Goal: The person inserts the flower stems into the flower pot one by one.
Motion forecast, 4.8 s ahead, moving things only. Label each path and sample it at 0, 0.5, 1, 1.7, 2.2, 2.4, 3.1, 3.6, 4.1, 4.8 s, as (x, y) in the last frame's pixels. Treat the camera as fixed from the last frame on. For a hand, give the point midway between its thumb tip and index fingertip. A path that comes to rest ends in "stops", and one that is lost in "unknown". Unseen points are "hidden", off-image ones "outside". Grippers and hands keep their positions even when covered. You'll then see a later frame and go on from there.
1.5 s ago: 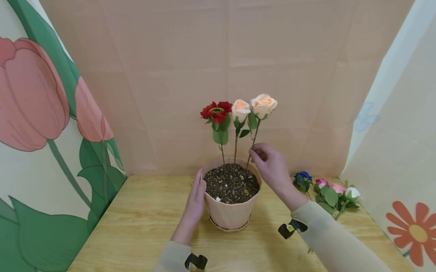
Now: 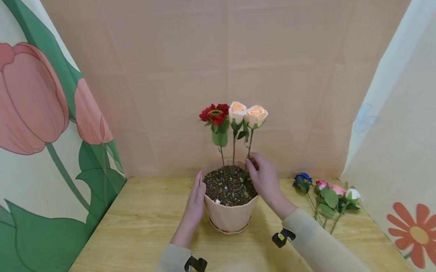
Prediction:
right hand: (254, 160) (255, 161) (255, 160) (256, 158) (255, 161) (255, 162) (254, 164) (255, 160) (266, 161) (304, 175)

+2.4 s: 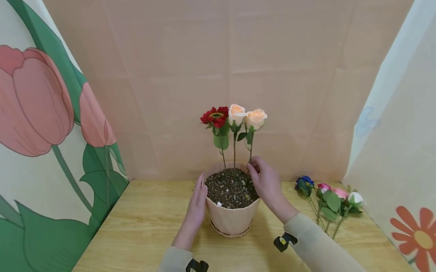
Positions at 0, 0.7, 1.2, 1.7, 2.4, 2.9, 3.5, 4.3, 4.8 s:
right hand: (256, 164) (255, 166) (256, 162) (268, 163) (306, 178) (323, 192) (325, 211) stops

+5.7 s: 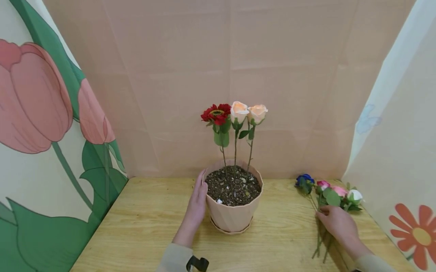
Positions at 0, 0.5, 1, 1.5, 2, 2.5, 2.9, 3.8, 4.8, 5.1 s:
blue rose: (311, 196) (310, 189) (305, 176) (302, 168) (306, 154) (299, 130) (278, 124) (233, 131) (218, 137) (215, 140)
right hand: (326, 211) (327, 205) (319, 195) (313, 189) (308, 176) (296, 157) (275, 149) (235, 148) (224, 154) (223, 158)

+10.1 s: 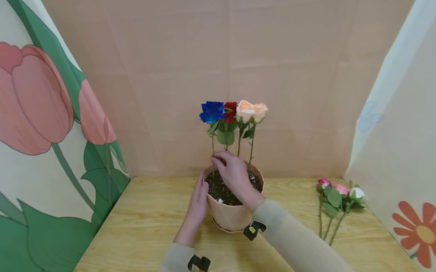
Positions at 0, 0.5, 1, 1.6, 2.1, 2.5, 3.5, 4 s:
right hand: (219, 158) (223, 158) (243, 163) (287, 175) (320, 189) (329, 200) (329, 212) (325, 214)

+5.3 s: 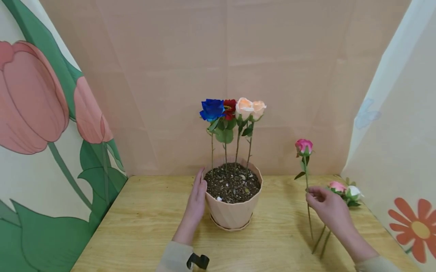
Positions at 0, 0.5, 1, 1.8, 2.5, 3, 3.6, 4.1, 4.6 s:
magenta rose: (306, 174) (303, 162) (292, 151) (265, 128) (244, 126) (232, 133) (228, 137) (228, 140) (225, 145)
right hand: (314, 192) (308, 182) (300, 174) (270, 159) (247, 153) (238, 157) (235, 161) (234, 165) (233, 168)

